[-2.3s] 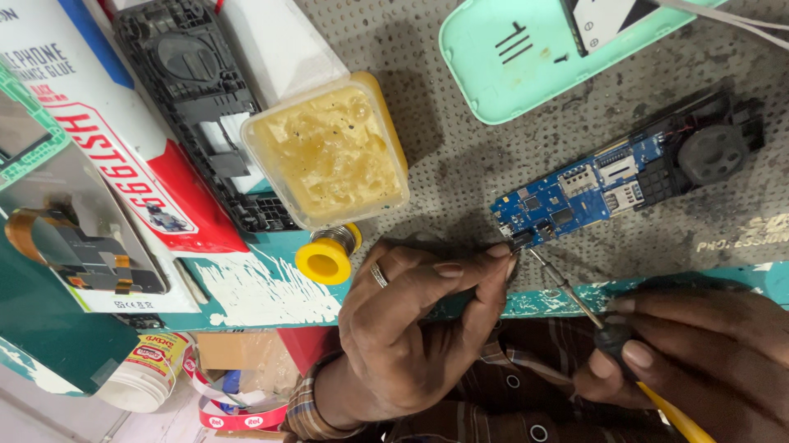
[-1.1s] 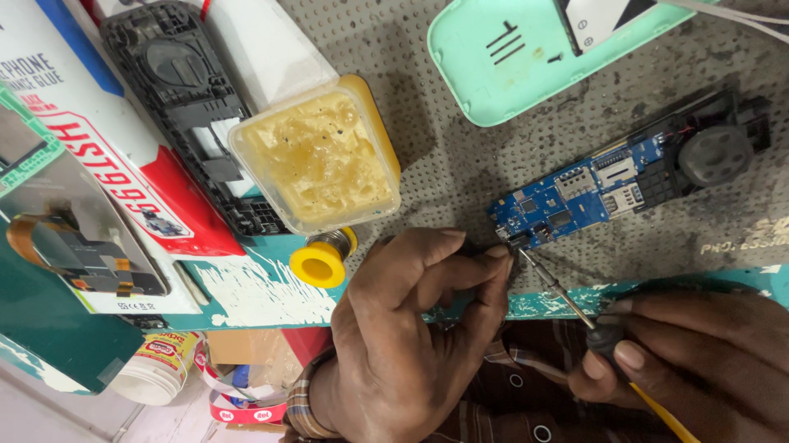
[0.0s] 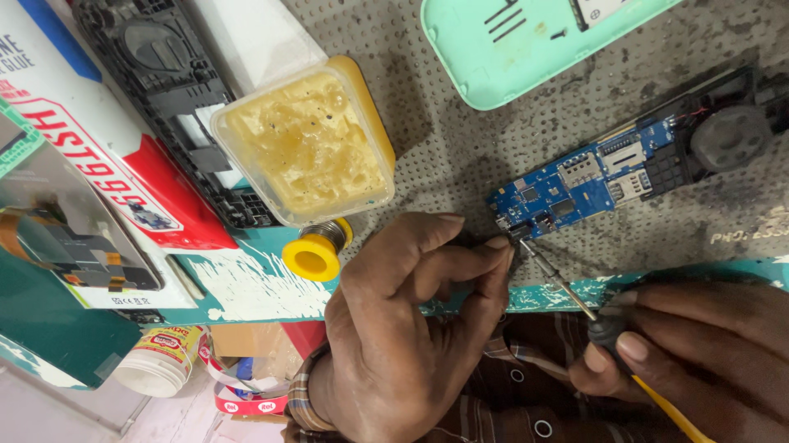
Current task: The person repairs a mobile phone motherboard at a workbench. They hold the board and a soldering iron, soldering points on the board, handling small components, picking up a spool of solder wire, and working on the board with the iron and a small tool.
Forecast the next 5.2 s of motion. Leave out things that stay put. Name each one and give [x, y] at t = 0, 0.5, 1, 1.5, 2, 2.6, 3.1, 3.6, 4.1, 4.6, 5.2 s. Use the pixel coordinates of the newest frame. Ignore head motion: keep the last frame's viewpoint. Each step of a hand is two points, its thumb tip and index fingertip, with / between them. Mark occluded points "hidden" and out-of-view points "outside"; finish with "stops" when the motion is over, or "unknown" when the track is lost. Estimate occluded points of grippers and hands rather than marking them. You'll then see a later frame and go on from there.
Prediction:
yellow-handled soldering iron: [608, 332] [610, 333] [605, 332] [615, 337] [645, 345] [636, 330] [650, 329] [708, 315] [700, 330] [699, 395] [737, 393]
yellow spool of solder wire: [316, 251] [316, 251] [316, 251] [316, 251] [316, 251] [316, 251] [316, 251] [381, 305] [483, 305] [522, 441] outside
left hand: [506, 251]/[434, 222] [507, 249]/[432, 222] [504, 254]/[435, 220] [504, 260]/[417, 229] [494, 258]/[492, 241] [483, 307]/[509, 258] [452, 315]/[431, 347] [396, 321]/[349, 287] [488, 312]/[476, 299] outside/[522, 435] outside/[518, 428]
right hand: [592, 384]/[614, 346] [589, 384]/[615, 345] [590, 376]/[616, 344] [596, 382]/[629, 348] [659, 373]/[646, 346] [632, 358]/[642, 329] [656, 354]/[651, 304] [706, 304]/[682, 273] [690, 345]/[691, 318] [580, 420]/[646, 420] [682, 442]/[664, 414]

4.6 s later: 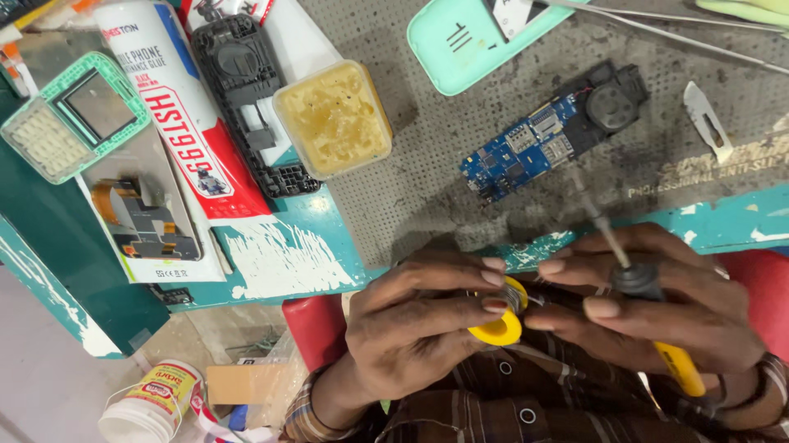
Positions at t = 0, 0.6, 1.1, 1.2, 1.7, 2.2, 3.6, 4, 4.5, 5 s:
yellow-handled soldering iron: [637, 281] [665, 273] [731, 295] [735, 310] [709, 310] [707, 312] [592, 280] [573, 260] [575, 262] [582, 267]
yellow spool of solder wire: [497, 314] [499, 335] [456, 234] [460, 235] [461, 227] [458, 224] [459, 208] stops
left hand: [501, 340]/[495, 304] [486, 344]/[493, 307] [448, 249]/[447, 216] [451, 258]/[451, 219] [459, 251]/[450, 213] [454, 257]/[452, 209] [448, 242]/[448, 193] stops
right hand: [555, 337]/[594, 293] [635, 331]/[613, 300] [718, 304]/[672, 276] [726, 310]/[674, 289] [721, 297]/[668, 288] [721, 305]/[669, 297] [590, 298]/[606, 292] [555, 291]/[578, 269] [557, 288]/[580, 266] [570, 296]/[587, 272]

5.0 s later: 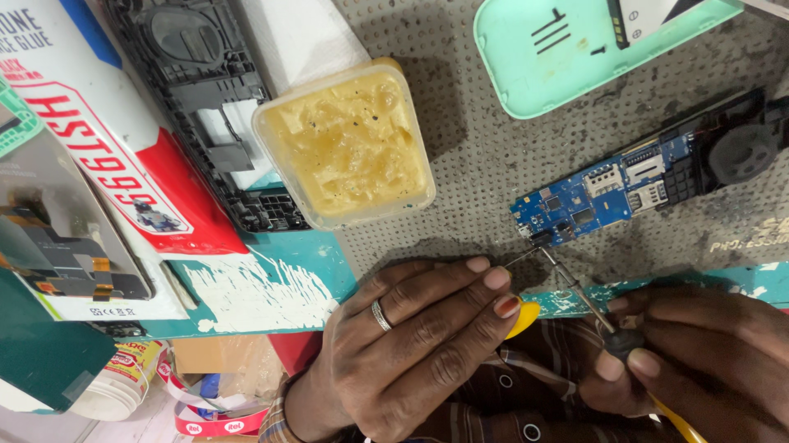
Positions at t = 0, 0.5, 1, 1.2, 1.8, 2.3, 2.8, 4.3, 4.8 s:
yellow-handled soldering iron: [624, 342] [623, 341] [627, 343] [625, 343] [628, 343] [628, 344] [631, 349] [647, 342] [637, 342]
yellow spool of solder wire: [523, 315] [522, 316] [522, 319] [522, 319] [523, 323] [524, 326] [525, 331] [456, 285] [456, 285]
left hand: [499, 343]/[509, 296] [502, 341]/[506, 299] [497, 345]/[506, 297] [497, 350]/[505, 298] [502, 350]/[507, 302] [501, 350]/[509, 305] [504, 355]/[509, 313] [504, 293]/[512, 261] [520, 283]/[521, 254]
right hand: [604, 368]/[634, 356] [599, 357]/[632, 353] [615, 359]/[621, 352] [609, 367]/[635, 355] [609, 382]/[630, 354] [616, 366]/[633, 354] [615, 365]/[634, 352] [633, 355]/[648, 344] [602, 362]/[639, 343]

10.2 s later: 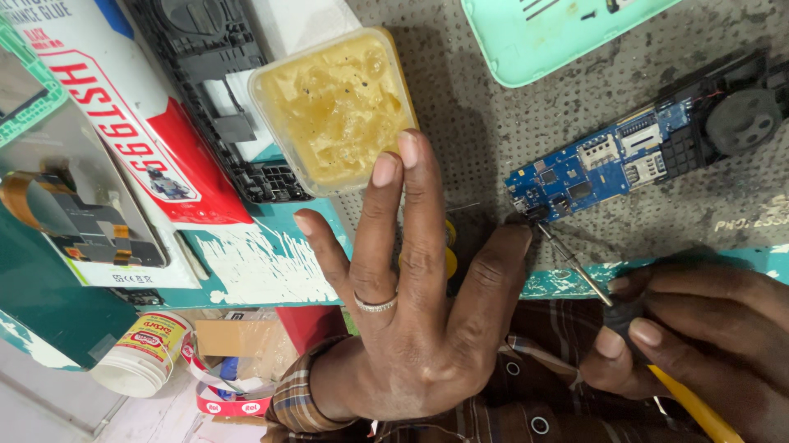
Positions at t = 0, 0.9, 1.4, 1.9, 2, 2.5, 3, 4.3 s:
yellow-handled soldering iron: [623, 315] [670, 341] [623, 319] [617, 316] [615, 315] [619, 319] [622, 320] [674, 340]
left hand: [509, 245]/[504, 213] [505, 244]/[503, 224] [519, 237]/[506, 232] [508, 237]/[504, 227] [507, 236]/[504, 226] [508, 228]/[503, 229] [518, 232]/[502, 226] [504, 257]/[508, 237]
right hand: [601, 343]/[624, 322] [625, 350]/[620, 330] [606, 347]/[623, 328] [602, 333]/[609, 326] [601, 334]/[613, 325] [603, 340]/[615, 330] [604, 334]/[614, 329] [653, 355]/[645, 340]

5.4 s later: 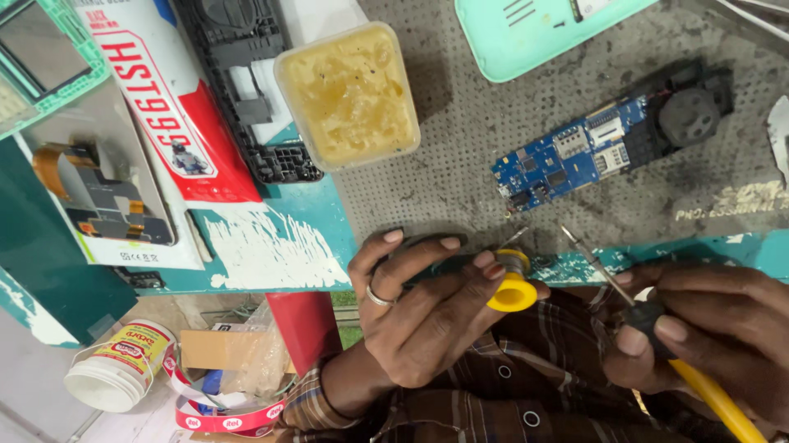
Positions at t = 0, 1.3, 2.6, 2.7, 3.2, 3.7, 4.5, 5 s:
yellow-handled soldering iron: [645, 316] [630, 293] [628, 291] [625, 292] [627, 295] [626, 295] [751, 325] outside
yellow spool of solder wire: [510, 284] [515, 254] [504, 261] [504, 260] [505, 261] [499, 265] [496, 279] [374, 240]
left hand: [512, 292]/[488, 278] [526, 276]/[490, 244] [510, 277]/[477, 248] [510, 278]/[478, 247] [513, 280]/[480, 251] [518, 284]/[475, 254] [512, 295]/[469, 262] [465, 286]/[430, 271]
right hand: [630, 334]/[658, 322] [613, 327]/[633, 292] [609, 331]/[628, 297] [607, 331]/[630, 295] [611, 331]/[622, 298] [613, 332]/[626, 302] [669, 337]/[671, 312] [787, 334]/[753, 306]

